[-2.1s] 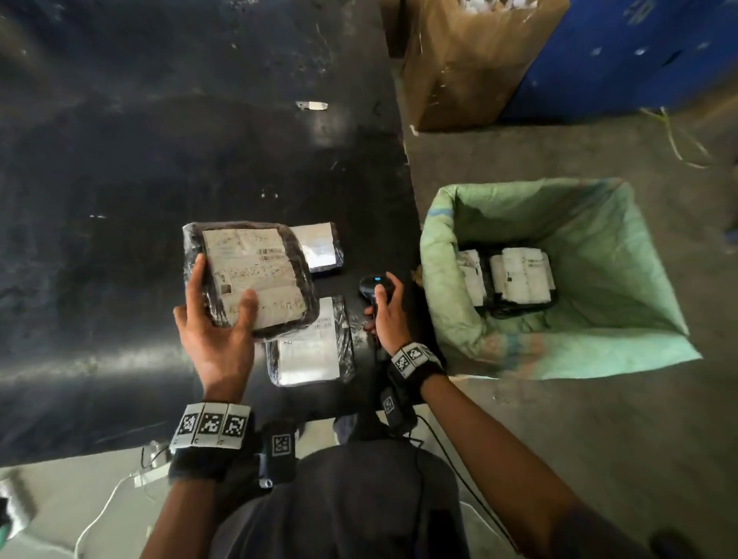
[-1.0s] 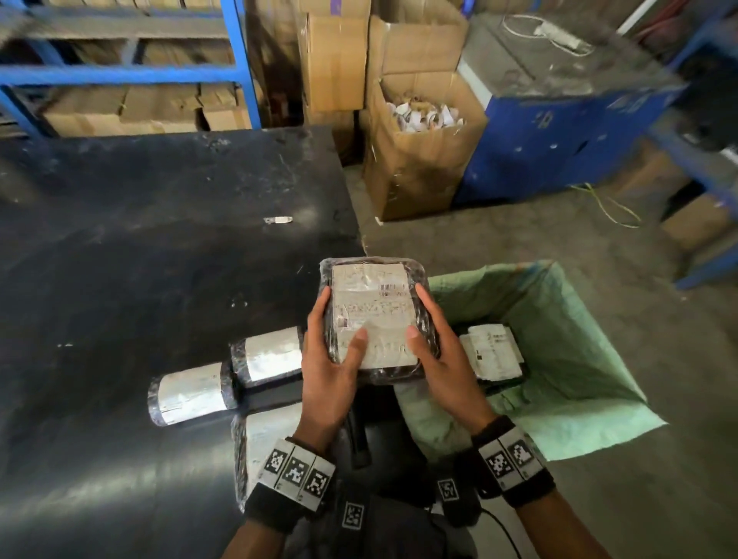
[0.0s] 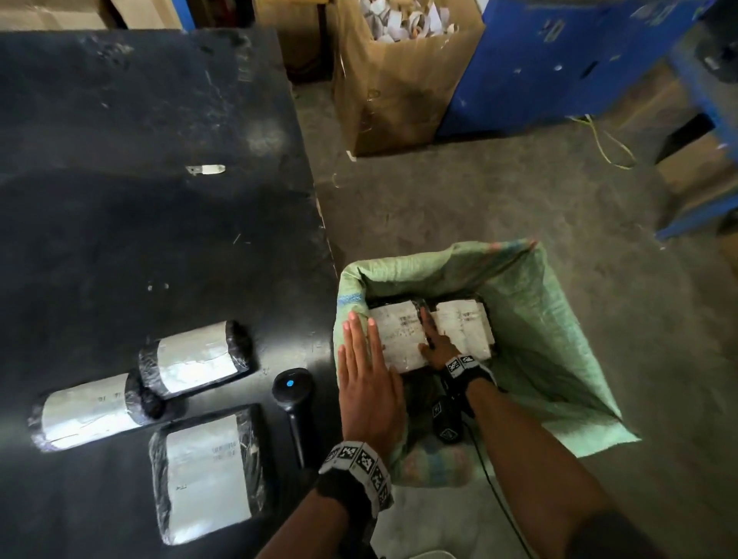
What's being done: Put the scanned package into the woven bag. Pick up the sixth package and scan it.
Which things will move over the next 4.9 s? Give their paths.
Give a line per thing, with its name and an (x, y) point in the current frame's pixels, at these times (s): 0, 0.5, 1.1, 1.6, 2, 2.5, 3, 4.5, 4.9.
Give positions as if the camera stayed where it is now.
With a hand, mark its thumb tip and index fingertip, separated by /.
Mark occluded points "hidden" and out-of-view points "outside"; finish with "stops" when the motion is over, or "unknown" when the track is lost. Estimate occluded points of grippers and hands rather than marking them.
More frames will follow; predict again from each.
flat black package with smooth white label: (209, 475) (209, 475) (209, 475) (209, 475) (222, 463) (199, 464) (164, 414) (106, 479) (182, 437)
black handheld barcode scanner: (296, 406) (296, 406) (296, 406) (304, 399) (307, 399) (319, 409) (309, 415) (303, 400) (303, 414)
left hand: (386, 367)/(368, 324) (381, 370)/(366, 322) (195, 510)/(160, 454) (206, 520)/(161, 470) (229, 503)/(186, 448) (183, 474)/(151, 438) (156, 429)/(92, 406) (74, 511)/outside (162, 455)/(103, 416)
right hand: (419, 346)/(420, 309) (421, 311)/(421, 305) (281, 430)/(314, 382) (277, 413)/(302, 378) (280, 411)/(306, 377) (314, 408)/(304, 391) (303, 449)/(287, 384) (295, 416)/(312, 381) (224, 444)/(228, 385)

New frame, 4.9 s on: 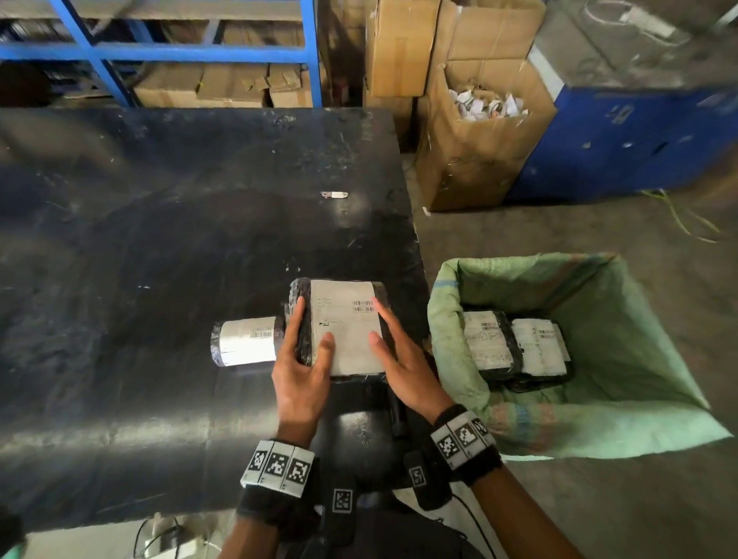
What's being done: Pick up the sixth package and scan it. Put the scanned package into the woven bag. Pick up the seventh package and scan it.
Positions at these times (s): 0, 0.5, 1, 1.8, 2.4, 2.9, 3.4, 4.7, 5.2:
flat black package with smooth white label: (341, 327) (410, 296) (560, 336) (544, 334) (550, 336) stops
cylindrical black package with white label: (247, 341) (247, 341) (247, 341) (247, 341) (247, 341) (247, 341) (250, 342) (279, 301) (268, 316)
black handheld barcode scanner: (397, 413) (397, 413) (397, 413) (397, 413) (397, 413) (392, 372) (400, 376) (393, 299) (399, 358)
left hand: (329, 335)/(301, 300) (394, 305)/(375, 266) (493, 319)/(461, 286) (479, 337)/(466, 289) (383, 283)/(384, 270) (232, 363)/(214, 311) (233, 371)/(241, 323) (287, 334)/(249, 294) (280, 346)/(238, 308)
right hand: (370, 335)/(373, 300) (436, 307)/(443, 274) (581, 325)/(568, 302) (563, 337)/(566, 310) (502, 255)/(506, 246) (382, 346)/(403, 326) (386, 349)/(395, 338) (385, 253)/(364, 249) (381, 326)/(378, 327)

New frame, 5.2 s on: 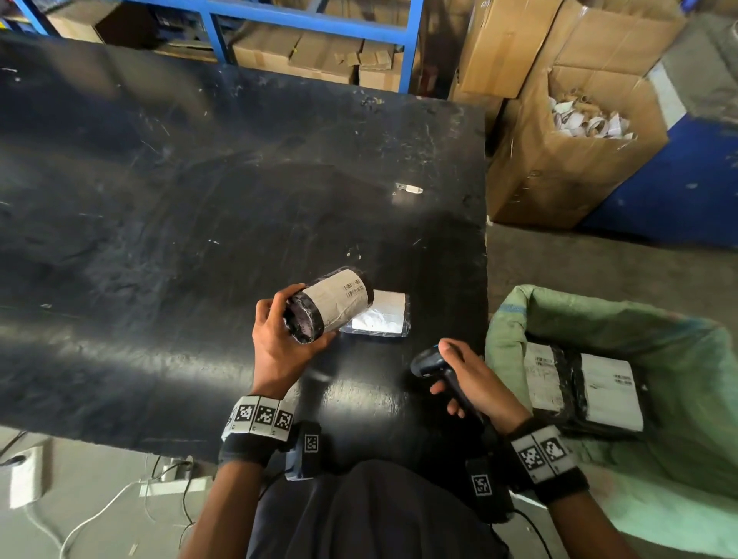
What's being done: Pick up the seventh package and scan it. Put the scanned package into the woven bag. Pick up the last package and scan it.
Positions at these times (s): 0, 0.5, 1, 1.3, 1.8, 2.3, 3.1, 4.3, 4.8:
cylindrical black package with white label: (330, 304) (352, 331) (440, 344) (504, 343) (574, 353) (552, 344) stops
cylindrical black package with white label: (379, 313) (379, 313) (379, 313) (379, 313) (379, 313) (379, 313) (376, 309) (371, 285) (378, 289)
black handheld barcode scanner: (444, 375) (425, 379) (420, 391) (420, 391) (420, 391) (420, 391) (432, 380) (479, 332) (504, 327)
left hand: (336, 337)/(304, 290) (349, 370)/(323, 317) (404, 378)/(409, 311) (473, 370)/(479, 306) (551, 354)/(537, 306) (547, 355)/(541, 309) (357, 320)/(350, 280) (374, 312)/(350, 272) (378, 322)/(358, 276)
right hand: (441, 342)/(435, 341) (431, 360)/(441, 353) (467, 387)/(478, 307) (534, 383)/(542, 317) (596, 380)/(592, 336) (572, 370)/(583, 330) (433, 362)/(449, 358) (500, 289)/(472, 285) (540, 280)/(495, 275)

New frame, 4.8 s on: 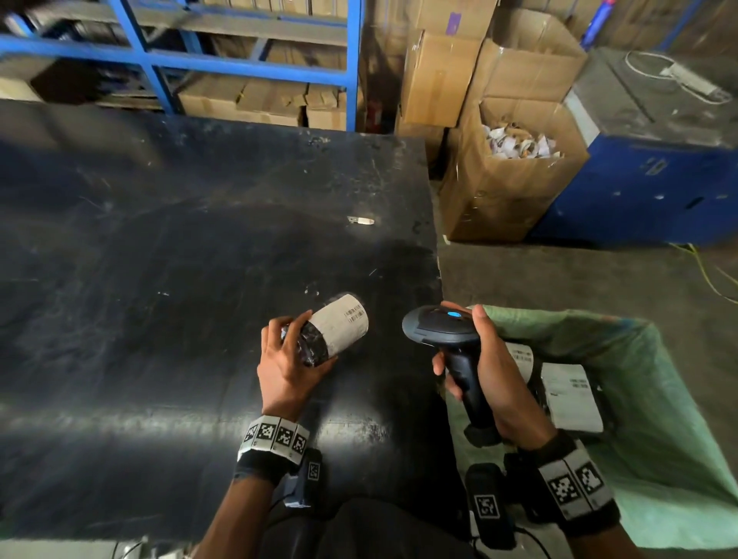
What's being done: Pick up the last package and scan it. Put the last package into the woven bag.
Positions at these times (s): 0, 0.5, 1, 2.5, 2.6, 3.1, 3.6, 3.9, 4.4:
cylindrical black package with white label: (332, 327) (313, 340) (290, 354) (593, 357) (579, 355) (571, 365) stops
black handheld barcode scanner: (454, 352) (409, 385) (382, 390) (385, 387) (385, 387) (385, 387) (385, 387) (384, 388) (387, 343)
left hand: (336, 360)/(311, 317) (318, 374)/(289, 330) (295, 390)/(264, 344) (508, 367)/(486, 322) (503, 370)/(486, 322) (498, 369)/(491, 332) (347, 355)/(337, 328) (291, 408)/(281, 379) (291, 415)/(279, 382)
right hand: (475, 307)/(436, 305) (408, 346)/(399, 363) (384, 363)/(389, 362) (620, 384)/(612, 335) (603, 378)/(597, 334) (589, 379)/(592, 344) (425, 336)/(436, 321) (382, 369)/(401, 363) (391, 321)/(394, 319)

